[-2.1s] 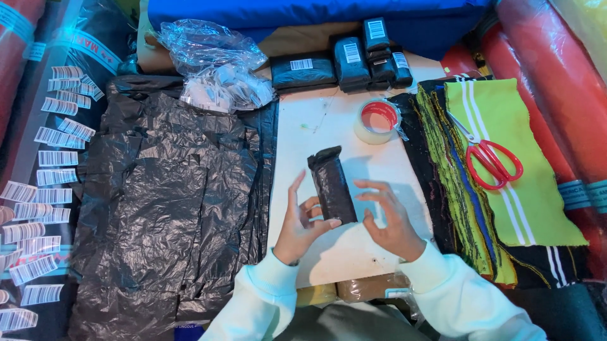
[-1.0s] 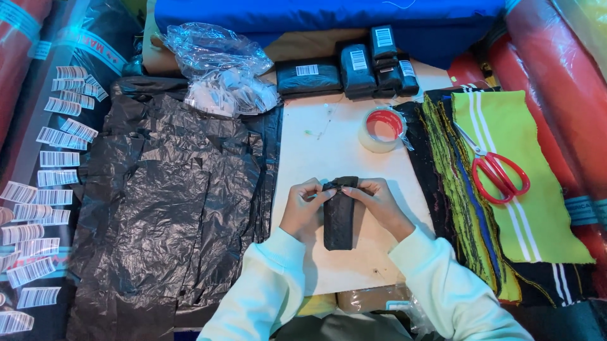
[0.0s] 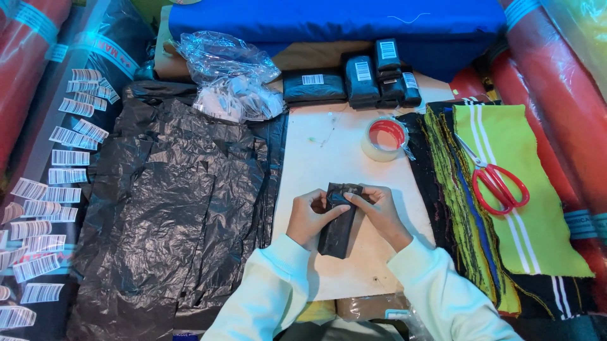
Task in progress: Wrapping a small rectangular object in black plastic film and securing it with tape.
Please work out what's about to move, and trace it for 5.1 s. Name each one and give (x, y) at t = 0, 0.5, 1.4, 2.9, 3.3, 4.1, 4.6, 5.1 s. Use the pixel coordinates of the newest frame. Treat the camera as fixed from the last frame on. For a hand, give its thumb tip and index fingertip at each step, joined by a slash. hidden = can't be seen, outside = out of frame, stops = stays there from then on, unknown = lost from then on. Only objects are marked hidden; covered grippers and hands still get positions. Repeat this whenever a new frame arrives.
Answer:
small package wrapped in black film: (339, 221) (339, 227) (345, 206) (351, 206) (351, 202) (349, 206) stops
left hand: (344, 206)/(332, 208) (349, 217)/(336, 205) (346, 216)/(326, 196) (360, 215)/(358, 208) (362, 213)/(362, 205) (359, 190)/(358, 193) (338, 217)/(332, 205) (351, 219)/(346, 221)
right hand: (348, 194)/(345, 198) (345, 197)/(346, 206) (356, 214)/(371, 204) (361, 213)/(365, 207) (360, 211)/(363, 203) (356, 217)/(361, 205) (357, 216)/(356, 205) (353, 221)/(351, 212)

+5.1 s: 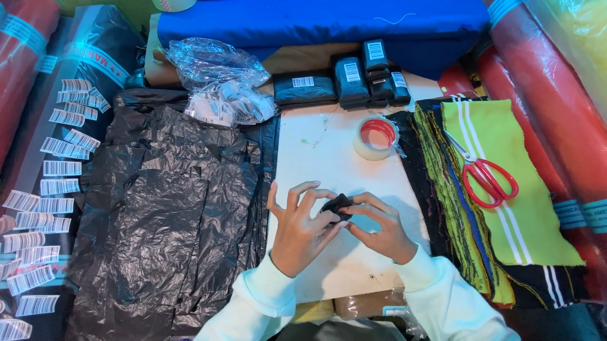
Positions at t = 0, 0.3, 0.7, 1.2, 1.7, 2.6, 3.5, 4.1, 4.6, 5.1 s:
small package wrapped in black film: (337, 208) (333, 212) (333, 211) (333, 212) (334, 210) (330, 216) (329, 214) (327, 215) (315, 201) (326, 217)
left hand: (341, 218)/(337, 220) (317, 227)/(317, 222) (324, 224)/(326, 219) (333, 220)/(330, 221) (332, 221)/(327, 221) (335, 206)/(331, 201) (322, 215)/(315, 206) (323, 204)/(322, 202) (292, 183)/(291, 185) (313, 198)/(312, 196)
right hand: (344, 220)/(342, 211) (343, 221)/(341, 214) (344, 218)/(340, 214) (343, 219)/(339, 216) (342, 218)/(344, 216) (341, 218)/(341, 219) (336, 216)/(345, 191) (328, 203)/(334, 204) (337, 208)/(326, 185) (337, 200)/(329, 191)

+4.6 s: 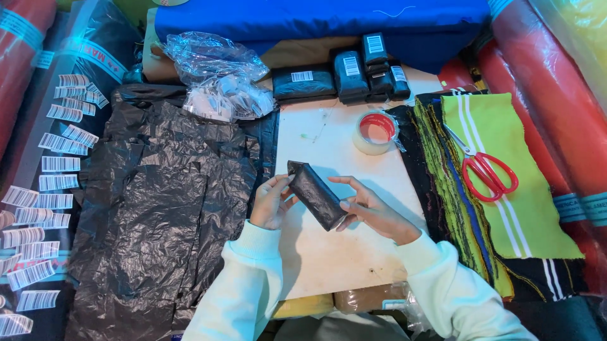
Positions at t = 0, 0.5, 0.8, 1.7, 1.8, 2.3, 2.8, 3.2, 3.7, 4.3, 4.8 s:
small package wrapped in black film: (317, 196) (328, 212) (334, 220) (336, 222) (336, 222) (336, 228) (336, 230) (337, 231) (336, 232) (337, 234) (340, 236)
left hand: (293, 178)/(293, 180) (316, 193)/(314, 191) (327, 206)/(330, 199) (333, 204)/(333, 197) (333, 203)/(334, 194) (329, 211)/(334, 208) (333, 225)/(333, 212) (336, 230)/(334, 223) (335, 232)/(333, 231) (335, 237)/(334, 226) (343, 251)/(342, 245)
right hand: (339, 203)/(328, 181) (339, 195)/(331, 186) (339, 206)/(338, 195) (340, 208)/(338, 200) (342, 208)/(341, 201) (344, 206)/(339, 210) (347, 217)/(339, 214) (347, 221)/(342, 222) (344, 227)/(339, 222) (346, 233)/(340, 230) (351, 241)/(342, 226)

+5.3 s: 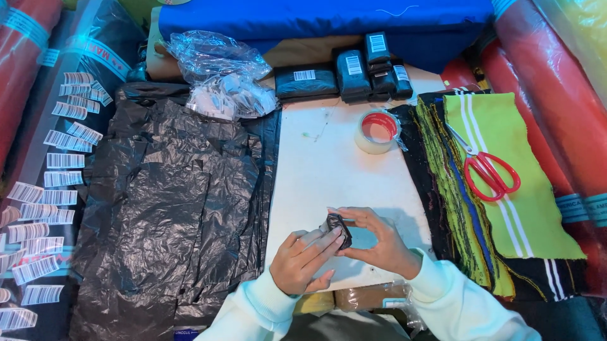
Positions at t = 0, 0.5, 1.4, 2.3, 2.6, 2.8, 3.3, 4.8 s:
right hand: (340, 251)/(340, 211) (335, 255)/(336, 231) (336, 248)/(322, 222) (338, 245)/(327, 237) (336, 239)/(327, 235) (335, 240)/(324, 234) (336, 246)/(322, 233) (339, 227)/(337, 226)

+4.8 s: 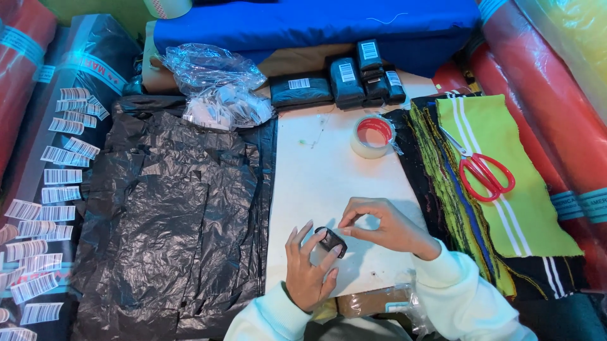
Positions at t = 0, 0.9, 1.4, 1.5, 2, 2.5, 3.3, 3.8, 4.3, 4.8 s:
red-handled scissors: (476, 166) (470, 165) (447, 183) (426, 187) (379, 199) (380, 183) (381, 176) (381, 176) (386, 170) (390, 174)
right hand: (341, 231)/(338, 230) (472, 177)/(483, 166) (442, 203)/(449, 183) (424, 201)/(416, 188) (376, 205)/(363, 199) (377, 187)/(367, 183) (377, 180)/(366, 178) (376, 182)/(366, 179) (380, 184)/(383, 171) (387, 191)/(403, 172)

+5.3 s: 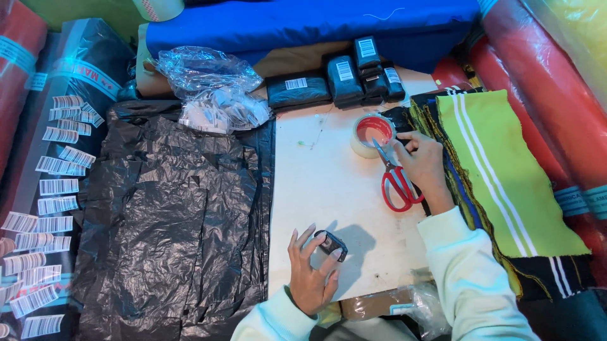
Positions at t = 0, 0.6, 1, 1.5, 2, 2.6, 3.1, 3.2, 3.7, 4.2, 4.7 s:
piece of clear tape: (396, 140) (370, 154) (334, 218) (333, 229) (333, 231) (332, 228) (337, 222) (339, 225) (339, 221) (337, 235) (338, 231)
left hand: (334, 269)/(340, 252) (335, 271)/(340, 254) (347, 254)/(346, 244) (329, 263)/(337, 252) (329, 260)/(336, 251) (329, 260)/(336, 250) (329, 260)/(336, 254) (330, 261)/(337, 254) (331, 260)/(337, 254) (335, 265)/(341, 253) (333, 265)/(340, 255)
right hand: (393, 140)/(398, 134) (371, 153)/(370, 161) (342, 211)/(337, 217) (337, 235)/(340, 238) (338, 239)/(341, 239) (337, 242)/(341, 235) (346, 220)/(343, 222) (346, 227)/(347, 238) (347, 220)/(344, 231) (339, 238)/(342, 252) (341, 234)/(340, 247)

